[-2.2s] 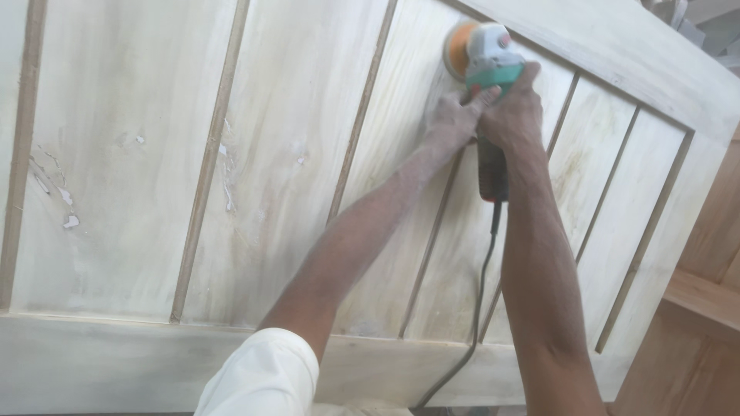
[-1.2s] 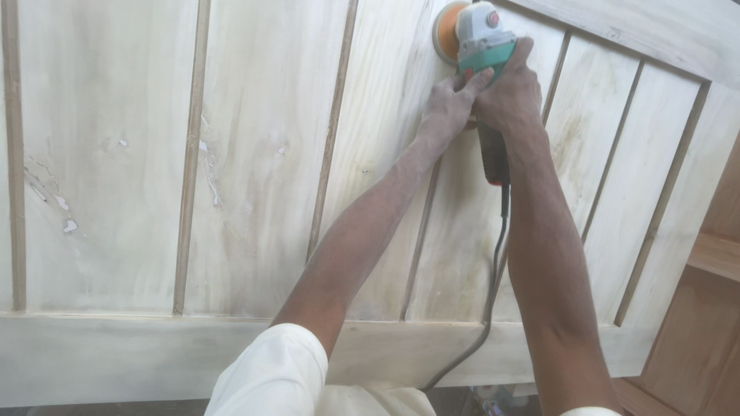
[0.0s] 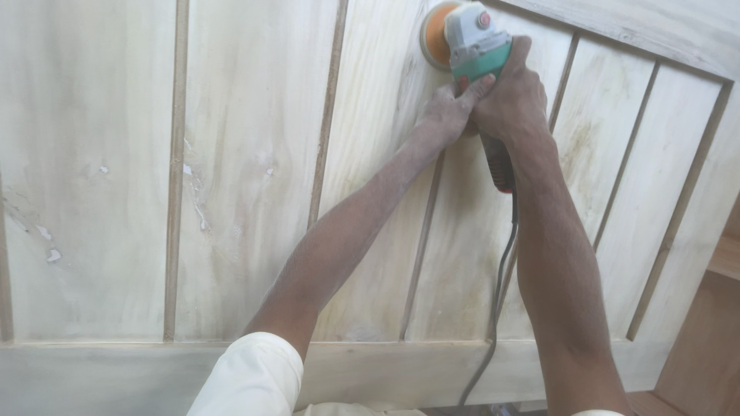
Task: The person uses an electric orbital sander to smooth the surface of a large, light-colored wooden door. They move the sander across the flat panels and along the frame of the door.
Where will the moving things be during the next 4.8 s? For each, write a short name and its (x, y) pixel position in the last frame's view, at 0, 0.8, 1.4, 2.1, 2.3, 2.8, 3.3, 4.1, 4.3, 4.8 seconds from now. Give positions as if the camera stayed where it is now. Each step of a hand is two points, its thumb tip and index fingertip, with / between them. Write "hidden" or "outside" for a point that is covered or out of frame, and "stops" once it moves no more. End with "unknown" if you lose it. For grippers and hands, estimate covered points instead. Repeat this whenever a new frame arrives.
teal and gray electric sander with orange disc: (480, 58) (423, 50) (421, 173) (423, 122) (394, 206) (381, 267) (428, 132) (390, 189) (383, 269) (401, 345)
left hand: (489, 81)/(471, 92) (433, 75)/(427, 85) (430, 190)/(426, 181) (434, 146)/(432, 155) (407, 230)/(404, 217) (400, 283)/(406, 278) (438, 154)/(439, 167) (402, 214)/(398, 208) (392, 291)/(394, 284) (410, 365)/(411, 361)
right hand: (460, 85)/(506, 51) (409, 78)/(452, 32) (421, 192)/(441, 145) (423, 145)/(449, 99) (403, 228)/(421, 179) (402, 283)/(398, 233) (423, 154)/(451, 110) (397, 215)/(415, 176) (396, 293)/(405, 246) (406, 364)/(418, 315)

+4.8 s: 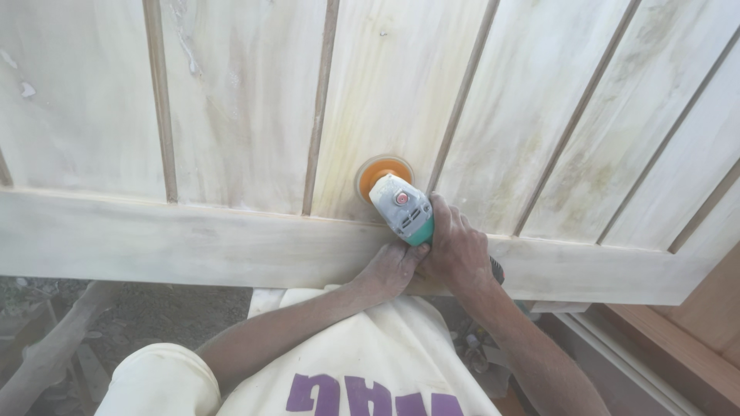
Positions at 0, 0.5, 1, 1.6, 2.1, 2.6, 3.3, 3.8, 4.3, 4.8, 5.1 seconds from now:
teal and gray electric sander with orange disc: (415, 224) (466, 112) outside outside outside outside (455, 191) (428, 244) (372, 242) (396, 250) (308, 236)
left hand: (424, 243)/(425, 244) (475, 137)/(469, 141) outside outside outside outside (457, 216)/(452, 199) (428, 266)/(425, 251) (375, 265)/(377, 250) (393, 280)/(397, 260) (310, 264)/(325, 252)
right hand: (419, 243)/(437, 191) (462, 139)/(495, 79) outside outside outside outside (442, 210)/(481, 169) (420, 260)/(449, 221) (374, 260)/(392, 216) (378, 264)/(412, 227) (308, 255)/(324, 207)

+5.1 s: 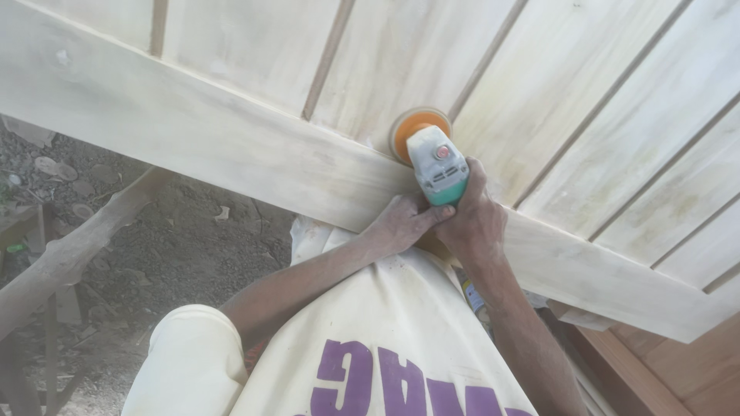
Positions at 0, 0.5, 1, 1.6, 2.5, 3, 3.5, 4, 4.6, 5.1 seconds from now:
teal and gray electric sander with orange disc: (445, 185) (366, 147) (440, 181) (381, 148) outside outside outside outside outside outside
left hand: (452, 211)/(447, 206) (375, 173)/(383, 173) (439, 204)/(437, 200) (391, 170)/(393, 179) outside outside outside outside outside outside
right hand: (436, 204)/(476, 160) (374, 175)/(395, 118) (428, 198)/(464, 153) (389, 169)/(407, 109) outside outside outside outside outside outside

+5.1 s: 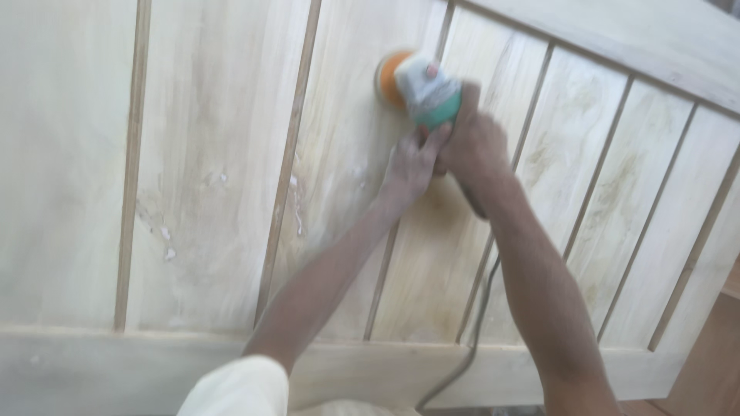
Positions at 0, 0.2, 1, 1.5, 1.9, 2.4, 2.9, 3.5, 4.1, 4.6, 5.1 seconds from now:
teal and gray electric sander with orange disc: (436, 105) (446, 57) (403, 286) (379, 353) (362, 356) (364, 339) (396, 228) (434, 61) (382, 186) (352, 345) (352, 348)
left hand: (446, 127)/(441, 137) (456, 75)/(448, 92) (408, 306)/(401, 285) (386, 375)/(382, 352) (367, 377)/(368, 362) (373, 357)/(372, 341) (406, 249)/(406, 239) (439, 75)/(443, 82) (389, 212)/(395, 212) (363, 365)/(367, 353) (362, 364)/(367, 361)
right hand: (427, 134)/(464, 92) (432, 78)/(478, 32) (396, 301)/(418, 261) (377, 366)/(394, 328) (365, 376)/(378, 330) (371, 357)/(379, 308) (390, 251)/(413, 202) (424, 84)/(452, 62) (386, 204)/(404, 163) (365, 365)/(366, 310) (362, 364)/(364, 310)

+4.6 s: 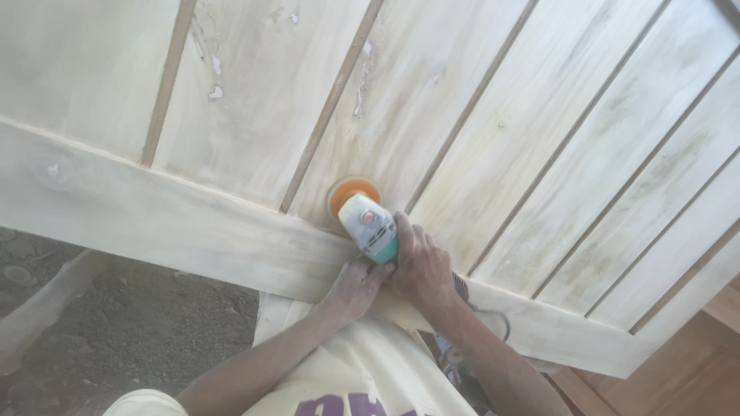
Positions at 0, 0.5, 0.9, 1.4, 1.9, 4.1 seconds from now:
teal and gray electric sander with orange disc: (382, 244) (380, 247) (414, 139) outside (506, 3) (438, 117)
left hand: (391, 263)/(391, 256) (388, 264)/(388, 266) (420, 161)/(422, 160) (518, 7)/(513, 28) (507, 4)/(493, 21) (444, 128)/(437, 122)
right hand: (391, 265)/(405, 212) (388, 264)/(404, 211) (422, 165)/(441, 107) (496, 11)/outside unknown

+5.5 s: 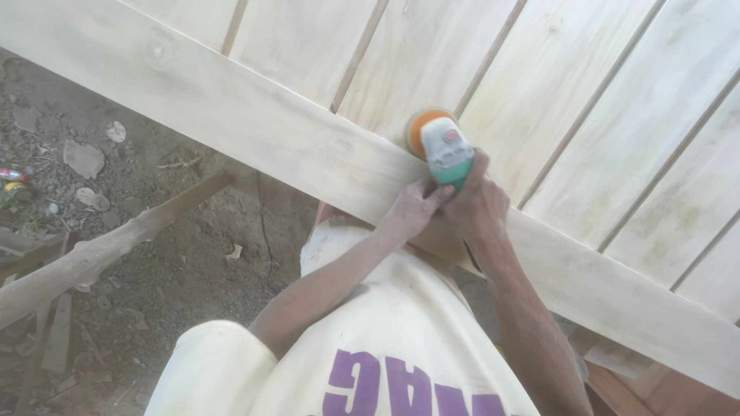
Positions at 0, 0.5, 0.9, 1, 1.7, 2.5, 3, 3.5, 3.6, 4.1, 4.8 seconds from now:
teal and gray electric sander with orange disc: (452, 169) (378, 126) (276, 58) (253, 47) (330, 76) outside (289, 46) outside outside outside outside
left hand: (451, 185)/(449, 179) (380, 146)/(384, 153) (277, 82)/(292, 88) (256, 68)/(272, 77) (319, 96)/(328, 107) (292, 9)/(304, 33) (289, 54)/(306, 68) outside outside outside outside
right hand: (440, 186)/(478, 151) (367, 147)/(403, 106) (273, 85)/(298, 33) (249, 69)/(271, 15) (317, 99)/(352, 57) (298, 23)/outside (284, 70)/(308, 3) outside outside outside outside

